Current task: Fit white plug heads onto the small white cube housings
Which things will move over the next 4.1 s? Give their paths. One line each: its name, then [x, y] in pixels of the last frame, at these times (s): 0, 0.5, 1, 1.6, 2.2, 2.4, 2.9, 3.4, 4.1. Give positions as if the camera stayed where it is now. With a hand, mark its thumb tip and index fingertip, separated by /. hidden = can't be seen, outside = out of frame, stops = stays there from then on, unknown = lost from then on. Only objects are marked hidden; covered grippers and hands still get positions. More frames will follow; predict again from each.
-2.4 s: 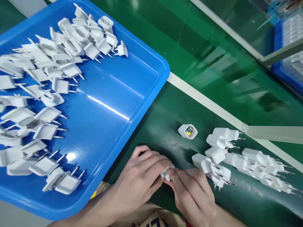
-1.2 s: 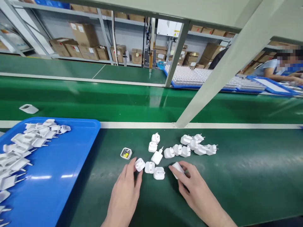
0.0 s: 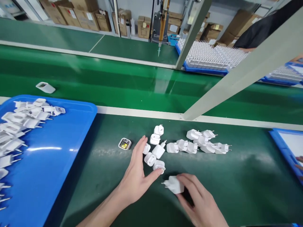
assembled white charger: [174, 185] [181, 173] [181, 173] [181, 173] [181, 173] [181, 173] [181, 173] [209, 171] hidden
bunch of white chargers: [176, 147] [176, 147] [164, 148] [179, 149] [191, 141] [200, 144] [219, 154] [222, 152] [258, 166]
left hand: [157, 166]/[144, 138] [157, 168]/[144, 138] [162, 179]/[141, 137] [156, 161]/[138, 135] [176, 131]/[172, 123] [189, 129]/[186, 122] [218, 127]/[212, 121] [238, 125]/[232, 123] [237, 157]/[227, 144]
right hand: [181, 188]/[175, 178] [183, 166]/[182, 155] [162, 149]/[161, 151] [207, 144]/[216, 129] [214, 140]/[211, 127] [223, 139]/[215, 128] [282, 145]/[257, 137] [196, 163]/[232, 161] [260, 192]/outside

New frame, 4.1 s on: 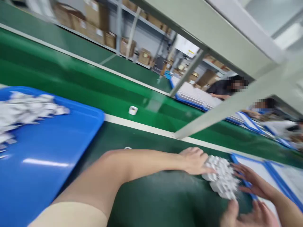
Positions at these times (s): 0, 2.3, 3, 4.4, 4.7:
white cube housing: [128, 148] [128, 148] [128, 148] [124, 175] [124, 176]
white plug head: hidden [73, 171] [135, 152] [126, 169] [125, 170]
white plug head: hidden [65, 177] [100, 171] hidden hidden
left hand: [210, 166]/[203, 158] [51, 169]/[76, 166] [104, 157]/[107, 164] [122, 176]/[120, 176] [127, 172]/[122, 174]
right hand: [223, 188]/[259, 192] [135, 157]/[131, 162] [132, 156]/[132, 151] [126, 169]/[123, 167] [128, 169]/[123, 170]

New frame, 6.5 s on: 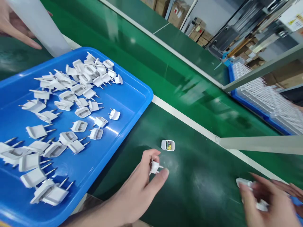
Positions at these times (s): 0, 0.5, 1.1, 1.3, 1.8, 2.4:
white cube housing: [168, 146] [168, 146] [175, 156] [176, 160] stops
white plug head: [155, 167] [192, 153] [187, 164] [195, 162] [181, 159] [181, 160]
left hand: [162, 167]/[160, 157] [174, 162]/[173, 142] [177, 162]/[178, 153] [176, 163]/[176, 157] [175, 161]/[175, 156] [174, 161]/[177, 156]
right hand: [233, 183]/[240, 169] [187, 155]/[187, 150] [187, 163]/[186, 157] [190, 161]/[193, 157] [179, 158]/[180, 157] [183, 159]/[181, 159]

